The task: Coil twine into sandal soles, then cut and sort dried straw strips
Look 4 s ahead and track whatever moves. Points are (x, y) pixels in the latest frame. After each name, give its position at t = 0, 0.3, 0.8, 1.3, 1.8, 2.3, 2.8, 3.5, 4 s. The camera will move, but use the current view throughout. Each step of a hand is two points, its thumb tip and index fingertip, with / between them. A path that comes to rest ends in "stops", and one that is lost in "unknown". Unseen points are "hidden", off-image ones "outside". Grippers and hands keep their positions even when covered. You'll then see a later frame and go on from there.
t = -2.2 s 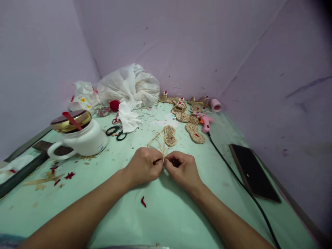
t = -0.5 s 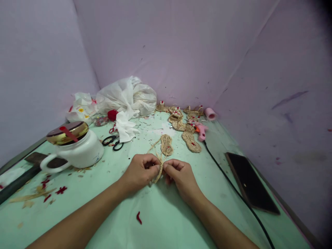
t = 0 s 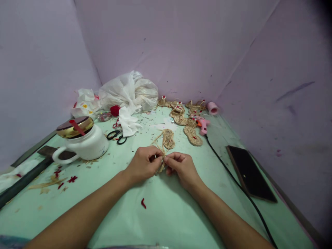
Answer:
left hand: (160, 159)/(162, 162) (160, 159)/(163, 161) (161, 161)/(160, 165) (159, 160)/(160, 163) (160, 160)/(160, 163) (157, 158)/(158, 162) (160, 157)/(160, 160) (156, 147)/(154, 150) (160, 152)/(158, 154)

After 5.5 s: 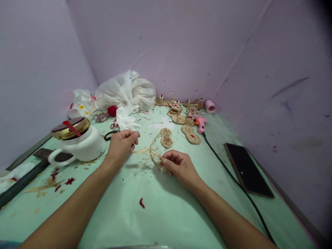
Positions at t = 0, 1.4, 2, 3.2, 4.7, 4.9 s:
twisted straw twine: (154, 154) (152, 128) (159, 108) (160, 111) stops
left hand: (141, 133)/(140, 139) (146, 143)/(150, 142) (156, 110)/(158, 113) (157, 113)/(158, 115) (159, 112)/(160, 112) (158, 108)/(158, 115)
right hand: (160, 160)/(162, 161) (165, 129)/(163, 128) (165, 111)/(163, 113) (162, 109)/(160, 110) (160, 110)/(162, 112) (161, 112)/(161, 112)

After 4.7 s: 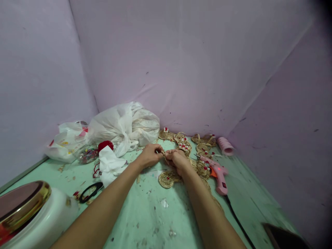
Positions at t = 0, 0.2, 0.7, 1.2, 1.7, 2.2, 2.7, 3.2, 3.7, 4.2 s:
small coiled straw sole: (169, 179) (169, 179) (169, 179) (169, 179) (169, 179) (169, 179) (169, 179) (174, 177) (179, 175) (182, 177)
left hand: (162, 155)/(164, 155) (162, 149)/(161, 157) (164, 151)/(163, 155) (162, 157)/(160, 157) (159, 161)/(160, 164) (160, 161)/(161, 165) (161, 152)/(157, 161) (167, 183)/(162, 178) (162, 162)/(163, 163) (148, 154)/(152, 152)
right hand: (164, 153)/(167, 156) (165, 154)/(165, 154) (167, 150)/(165, 150) (167, 152)/(164, 153) (168, 155)/(167, 154) (169, 162)/(166, 164) (181, 161)/(177, 161) (181, 183)/(181, 170) (194, 179)/(186, 164) (177, 187)/(180, 172)

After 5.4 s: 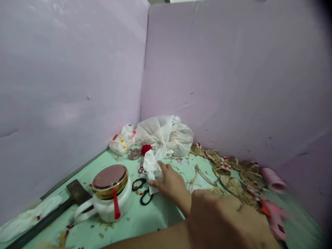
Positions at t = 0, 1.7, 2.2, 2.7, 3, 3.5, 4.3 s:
crumpled white tissue: (153, 169) (130, 163) stops
large white plastic bag: (165, 136) (165, 136) (162, 136) (163, 134) (172, 135) (168, 132) (174, 134)
right hand: (156, 178)/(159, 166) (185, 146)/(184, 146) (176, 142)/(172, 142) (185, 139)/(183, 139) (209, 139)/(207, 138) (168, 140)/(166, 143) unknown

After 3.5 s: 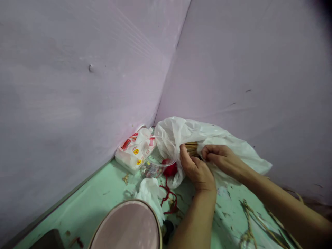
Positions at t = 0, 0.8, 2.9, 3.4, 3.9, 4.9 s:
large white plastic bag: (205, 144) (219, 149) hidden hidden (211, 146) (240, 170)
bundle of dried straw strips: (192, 149) hidden hidden hidden outside hidden
black fabric tie: hidden hidden hidden hidden outside (248, 248)
left hand: (192, 160)/(184, 144) (196, 158)/(200, 149) unknown

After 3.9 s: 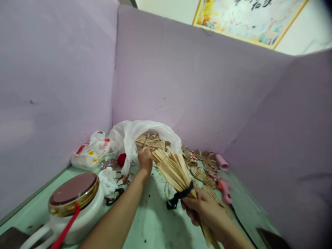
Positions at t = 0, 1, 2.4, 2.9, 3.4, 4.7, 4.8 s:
large white plastic bag: (145, 137) (153, 144) stops
bundle of dried straw strips: (181, 181) (193, 223) (210, 210) (205, 235) outside outside outside
black fabric tie: (182, 194) (160, 182) outside stops
left hand: (154, 147)/(155, 147) (152, 180)/(155, 178) outside (205, 224)/(198, 219) (190, 225)/(188, 225) (179, 219)/(181, 216) (181, 224)/(183, 221)
right hand: (182, 197)/(186, 200) (191, 235)/(197, 235) (204, 226)/(210, 229) (202, 247)/(195, 247) outside/(192, 237) (207, 225)/(203, 209) (205, 220)/(202, 210)

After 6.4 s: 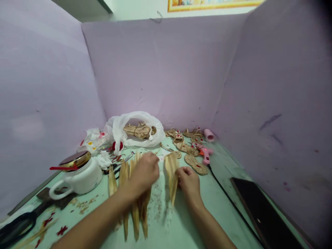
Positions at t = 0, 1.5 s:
right hand: (178, 171)/(178, 174) (148, 132)/(149, 132)

